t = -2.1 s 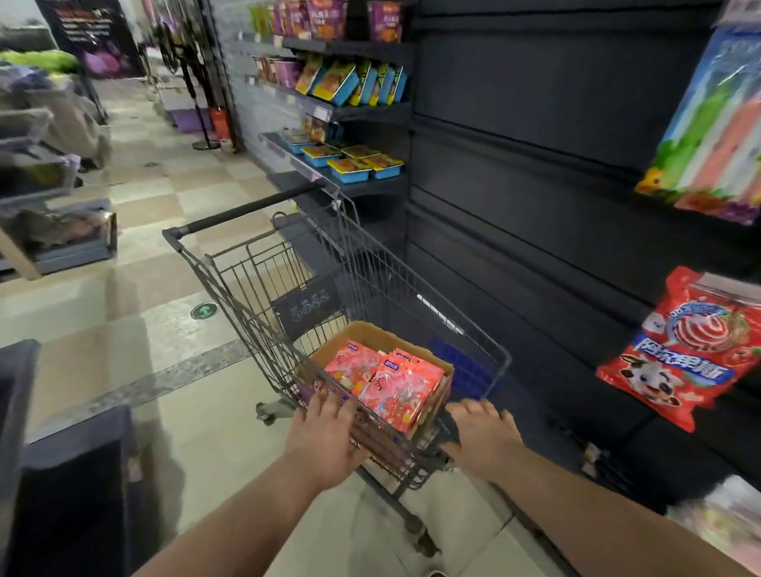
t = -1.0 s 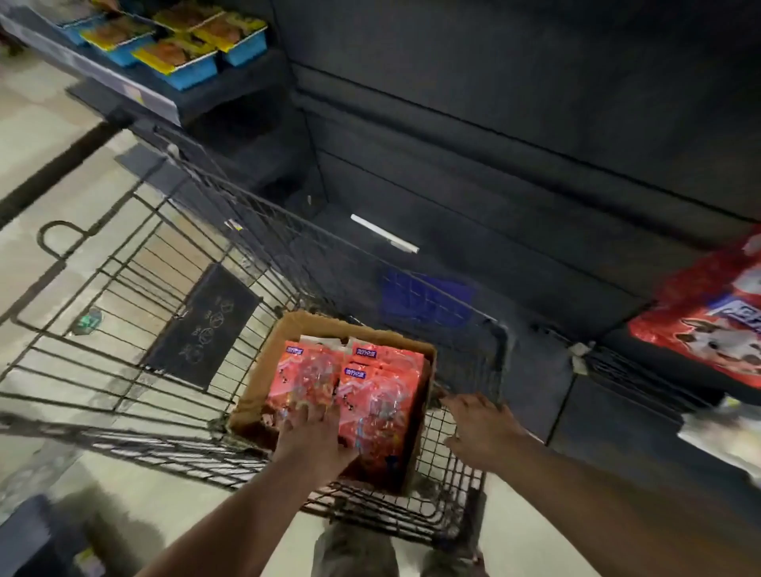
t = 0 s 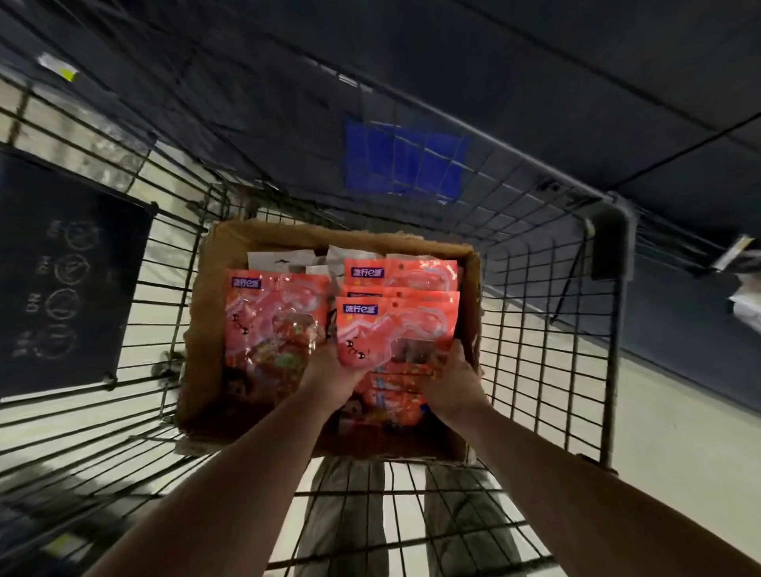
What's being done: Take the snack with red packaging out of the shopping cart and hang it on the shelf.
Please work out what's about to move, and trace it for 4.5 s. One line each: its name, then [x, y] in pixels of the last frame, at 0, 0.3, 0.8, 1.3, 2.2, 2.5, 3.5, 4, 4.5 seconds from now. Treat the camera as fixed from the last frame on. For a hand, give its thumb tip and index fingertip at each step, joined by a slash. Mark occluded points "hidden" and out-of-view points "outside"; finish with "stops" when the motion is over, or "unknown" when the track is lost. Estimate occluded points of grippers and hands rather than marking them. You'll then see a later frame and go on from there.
red candy packet: [391, 360] [370, 364] [322, 361] [325, 362] [456, 368] [705, 480] outside outside outside
red candy packet: [407, 297] [435, 332] [402, 355] [406, 339] outside outside hidden hidden hidden
left hand: [385, 360]/[369, 355] [332, 355]/[325, 356] [314, 362]/[294, 347] [305, 366]/[304, 353] [420, 319]/[423, 313] [702, 395]/[697, 389] outside outside outside
right hand: [416, 369]/[437, 345] [424, 364]/[442, 333] [399, 367]/[411, 358] [415, 340]/[414, 345] outside/[730, 431] outside unknown

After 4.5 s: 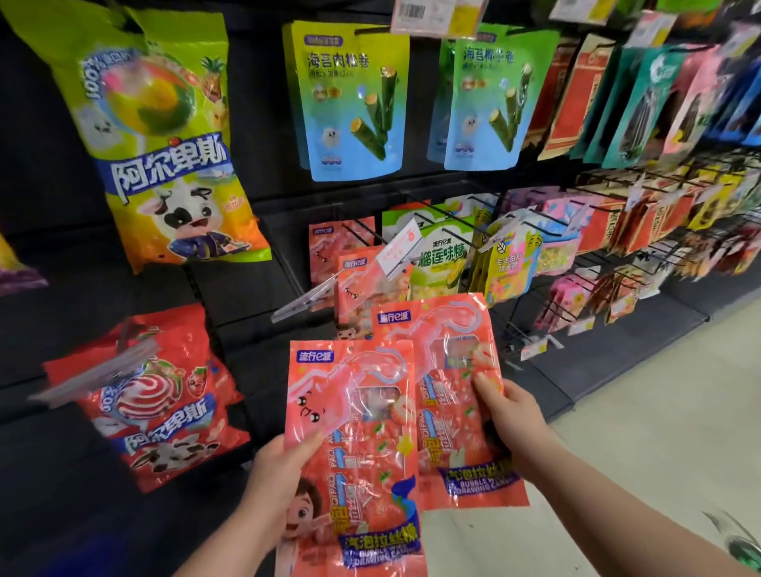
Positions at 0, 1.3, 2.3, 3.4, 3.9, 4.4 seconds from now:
red candy packet: [353, 458] [392, 410] [428, 374] [422, 342] [398, 320] [393, 302]
red candy packet: [452, 402] [442, 332] [400, 277] hidden hidden hidden
left hand: [326, 429]/[327, 428] [367, 393]/[358, 395] [400, 369]/[399, 369] [396, 336]/[394, 341] [377, 312]/[365, 319] [370, 318]/[350, 320]
right hand: [471, 373]/[466, 393] [446, 314]/[440, 328] [445, 330]/[449, 352] [438, 303]/[444, 320] [415, 286]/[418, 299] [420, 300]/[428, 286]

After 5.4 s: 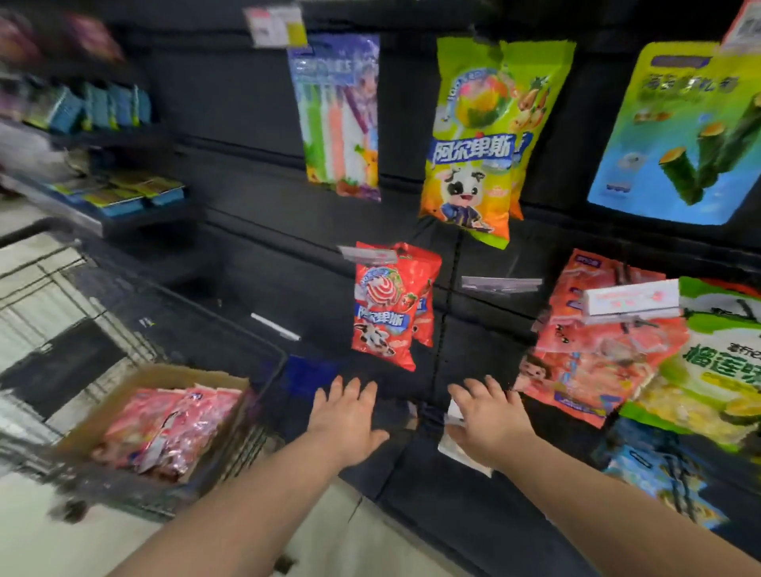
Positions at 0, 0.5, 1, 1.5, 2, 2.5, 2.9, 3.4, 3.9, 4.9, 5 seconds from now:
red candy packet: [190, 428] [190, 428] [190, 428] [190, 428] [190, 428] [190, 428] [190, 428] [197, 434] [192, 430] [169, 376] [169, 370]
red candy packet: [137, 425] [137, 425] [137, 425] [137, 425] [137, 425] [137, 425] [137, 425] [143, 438] [147, 438] [124, 373] [127, 366]
left hand: [387, 426]/[371, 372] [106, 508]/[95, 447] [24, 511]/[16, 463] [89, 416]/[79, 388] [109, 405]/[109, 382] [101, 417]/[108, 402] [127, 430]/[123, 419] [134, 436]/[123, 435] [122, 443]/[117, 437] [113, 370]/[118, 376] [116, 364]/[120, 366]
right hand: [444, 417]/[448, 378] [177, 474]/[193, 423] [116, 463]/[131, 419] [160, 396]/[167, 379] [173, 388]/[185, 374] [174, 417]/[199, 405] [179, 433]/[212, 433] [192, 436]/[223, 438] [188, 438]/[196, 444] [181, 379]/[181, 383] [181, 371]/[180, 376]

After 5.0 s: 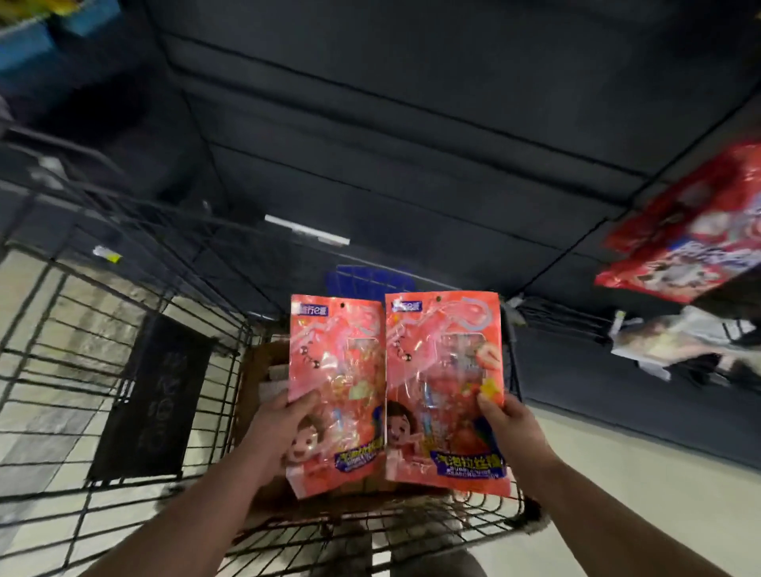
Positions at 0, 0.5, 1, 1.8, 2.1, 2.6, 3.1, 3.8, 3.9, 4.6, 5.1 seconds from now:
red candy packet: [446, 390] [647, 447] outside outside outside outside outside outside outside outside outside
red candy packet: [338, 390] [477, 381] [730, 498] outside outside outside outside outside outside outside outside
left hand: [318, 393]/[321, 392] [470, 370]/[469, 369] [741, 493]/[743, 490] outside outside outside outside outside outside outside outside
right hand: [477, 391]/[470, 396] [675, 449]/[649, 449] outside outside outside outside outside outside outside outside outside

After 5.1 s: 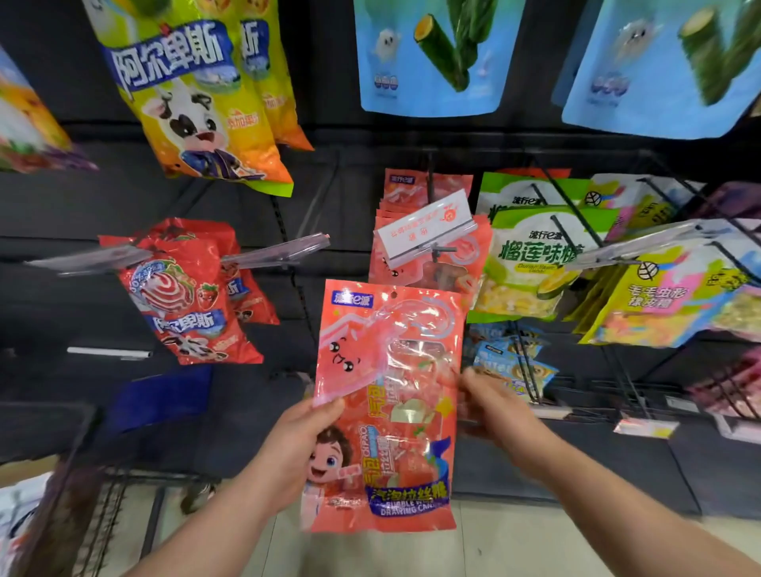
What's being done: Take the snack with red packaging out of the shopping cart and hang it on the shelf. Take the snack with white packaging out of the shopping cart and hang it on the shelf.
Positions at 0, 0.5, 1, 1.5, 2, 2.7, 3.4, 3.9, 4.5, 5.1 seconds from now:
red candy packet: [386, 404] [428, 377] [427, 367] [425, 329] [426, 305] [426, 287] [426, 287] [426, 287] hidden hidden
left hand: [343, 403]/[353, 397] [386, 372]/[395, 369] [387, 360]/[395, 362] [393, 324]/[392, 324] [394, 304]/[390, 305] [366, 343]/[348, 293] [160, 427]/[113, 369] outside outside outside
right hand: [452, 368]/[440, 393] [474, 384]/[471, 385] [471, 371]/[469, 377] [464, 326]/[461, 332] [456, 310]/[457, 320] [419, 350]/[417, 302] [223, 405]/[214, 347] outside outside outside

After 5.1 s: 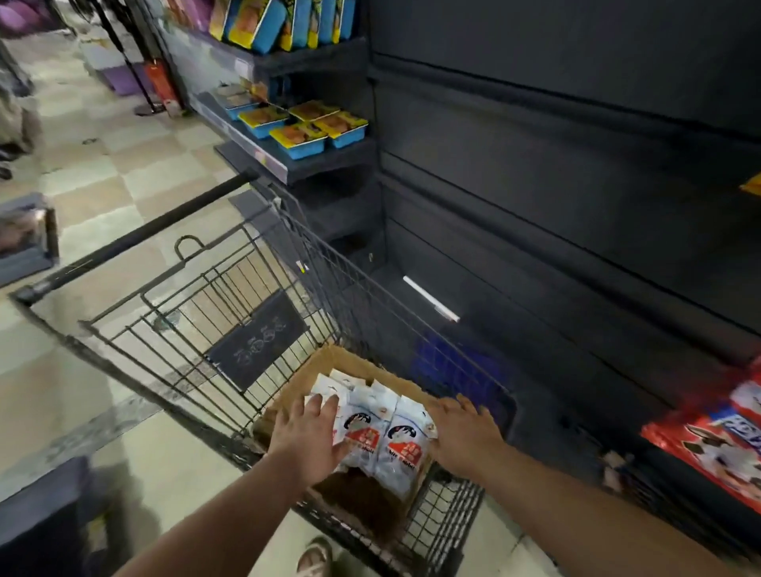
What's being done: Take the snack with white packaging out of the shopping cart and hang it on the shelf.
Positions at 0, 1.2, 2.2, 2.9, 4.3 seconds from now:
White Rabbit candy bag: [365, 426] [365, 426] [358, 426] [350, 397] outside
White Rabbit candy bag: [404, 445] [404, 445] [402, 438] [406, 423] outside
left hand: [353, 434]/[334, 385] [356, 426]/[349, 413] [362, 418]/[362, 422] [353, 382]/[357, 387] outside
right hand: [424, 435]/[425, 395] [391, 444]/[416, 441] [401, 437]/[412, 442] [416, 417]/[413, 421] outside

